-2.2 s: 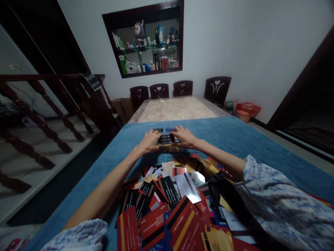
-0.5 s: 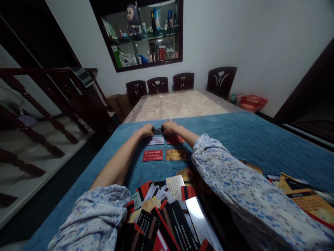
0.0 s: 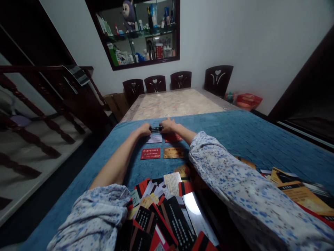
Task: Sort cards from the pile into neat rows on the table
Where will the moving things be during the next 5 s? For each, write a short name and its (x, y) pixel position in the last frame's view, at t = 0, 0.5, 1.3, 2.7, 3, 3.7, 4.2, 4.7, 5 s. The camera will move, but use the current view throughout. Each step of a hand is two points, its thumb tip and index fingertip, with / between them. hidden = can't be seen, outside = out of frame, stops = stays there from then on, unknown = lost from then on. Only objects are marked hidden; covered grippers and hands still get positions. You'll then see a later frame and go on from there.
cream card: (173, 183) (173, 183) (173, 183) (171, 176) (169, 170) (168, 168) (170, 164) (173, 163) (173, 160)
left hand: (149, 134)/(151, 133) (148, 131)/(152, 128) (162, 149)/(165, 148) (167, 165)/(166, 167) (161, 161)/(162, 163) (162, 164)/(164, 165) (166, 158)/(160, 167) (167, 164)/(168, 165) (162, 165)/(168, 164)
right hand: (161, 133)/(160, 129) (167, 132)/(164, 129) (179, 154)/(176, 152) (172, 164)/(170, 162) (170, 171)/(171, 163) (172, 174)/(172, 169) (175, 165)/(174, 167) (181, 163)/(173, 158) (181, 162)/(175, 156)

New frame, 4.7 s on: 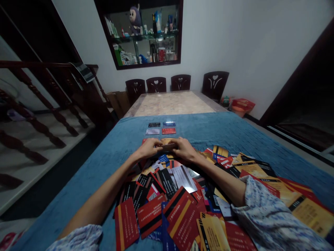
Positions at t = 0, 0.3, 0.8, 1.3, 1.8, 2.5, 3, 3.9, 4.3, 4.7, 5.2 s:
cream card: (167, 148) (167, 146) (167, 143) (166, 142) (165, 145) (164, 143) (166, 137) (185, 124) (185, 121) stops
left hand: (163, 149)/(164, 150) (158, 149)/(164, 150) (158, 147)/(164, 145) (158, 148)/(163, 148) (154, 144)/(161, 144) (158, 144)/(161, 144) (160, 138)/(163, 135) (177, 132)/(180, 122) (179, 127)/(180, 121) (178, 127)/(178, 122) (179, 126)/(178, 124)
right hand: (173, 149)/(168, 146) (173, 148)/(170, 144) (172, 147)/(168, 144) (173, 145)/(170, 144) (172, 145)/(168, 143) (171, 147)/(166, 139) (173, 137)/(168, 132) (191, 129)/(188, 121) (190, 124)/(188, 122) (188, 124)/(186, 123) (188, 125)/(187, 124)

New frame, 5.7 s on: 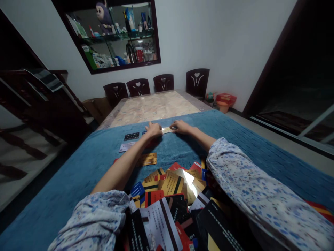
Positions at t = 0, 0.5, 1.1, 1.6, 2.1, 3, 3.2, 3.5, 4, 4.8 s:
red card with yellow stripe: (277, 230) (277, 230) (277, 230) (277, 230) (277, 230) (256, 201) (251, 196) (247, 191) (234, 176) (230, 165)
left hand: (161, 135)/(162, 133) (162, 134)/(164, 131) (164, 132)/(166, 131) (188, 144)/(190, 146) (236, 194)/(237, 192) (235, 193)/(231, 190) (231, 191)/(227, 188) (224, 186)/(223, 184) (212, 170)/(221, 171) (208, 163)/(219, 159)
right hand: (171, 132)/(170, 129) (176, 131)/(173, 127) (198, 134)/(194, 135) (206, 147)/(204, 150) (231, 167)/(229, 169) (241, 189)/(235, 182) (243, 201)/(232, 182) (241, 196)/(229, 179) (240, 174)/(230, 174) (237, 165)/(224, 153)

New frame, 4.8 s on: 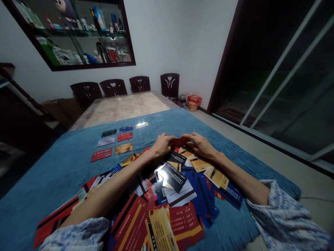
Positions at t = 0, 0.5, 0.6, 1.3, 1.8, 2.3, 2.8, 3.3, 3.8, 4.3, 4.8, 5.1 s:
red card with yellow stripe: (180, 142) (179, 140) (179, 140) (177, 139) (169, 139) (147, 137) (127, 136) (123, 137) stops
left hand: (170, 145)/(178, 141) (169, 144)/(175, 140) (168, 143)/(175, 139) (167, 142)/(173, 134) (161, 145)/(165, 134) (142, 145)/(144, 134) (124, 143)/(127, 136) (120, 143)/(124, 139) (120, 143)/(122, 142) (118, 144)/(121, 142) (117, 143)/(121, 139) (118, 142)/(122, 138)
right hand: (187, 143)/(180, 137) (187, 143)/(180, 136) (186, 143)/(180, 136) (186, 142)/(179, 133) (178, 143)/(173, 132) (157, 140)/(153, 132) (138, 138)/(137, 133) (133, 139)/(134, 136) (133, 139)/(134, 138) (133, 139)/(131, 137) (132, 138)/(131, 136) (139, 133)/(135, 131)

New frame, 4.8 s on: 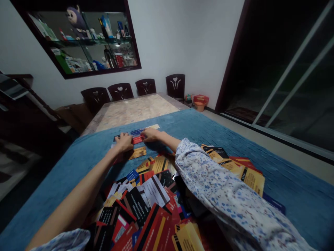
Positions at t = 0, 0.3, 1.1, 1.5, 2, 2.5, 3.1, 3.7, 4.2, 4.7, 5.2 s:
black card with white text: (194, 162) (194, 162) (194, 162) (194, 162) (192, 160) (188, 157) (189, 154) (187, 149) (185, 148) (185, 146) (185, 144)
left hand: (130, 146)/(132, 143) (130, 145)/(134, 141) (163, 148)/(167, 143) (180, 155)/(183, 152) (183, 164)/(193, 161) (186, 161)/(188, 157) (183, 154)/(185, 153) (175, 154)/(184, 144) (174, 152)/(182, 145) (173, 149)/(180, 143) (173, 149)/(179, 142)
right hand: (144, 141)/(143, 139) (152, 136)/(147, 134) (184, 139)/(183, 142) (194, 150)/(194, 153) (196, 163)/(194, 160) (192, 158)/(190, 157) (197, 153)/(191, 154) (195, 149)/(186, 144) (194, 150)/(186, 142) (194, 148)/(188, 141) (194, 146)/(189, 138)

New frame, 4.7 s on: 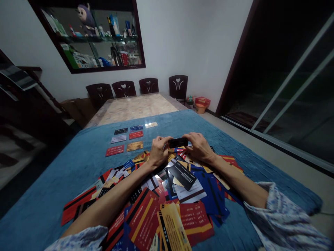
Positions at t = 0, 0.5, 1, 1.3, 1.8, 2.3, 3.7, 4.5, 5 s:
black card with white text: (178, 142) (178, 141) (174, 142) (171, 143) (159, 143) (141, 139) (123, 131) stops
left hand: (167, 144)/(173, 139) (167, 145)/(173, 138) (165, 148)/(169, 135) (164, 149)/(164, 137) (151, 150)/(152, 138) (133, 146)/(136, 137) (116, 136)/(119, 132) (117, 137)/(120, 135) (119, 137)/(119, 133)
right hand: (186, 145)/(181, 138) (186, 143)/(182, 135) (181, 145)/(178, 136) (178, 147)/(173, 137) (164, 147)/(160, 138) (147, 144)/(144, 135) (127, 134)/(127, 130) stops

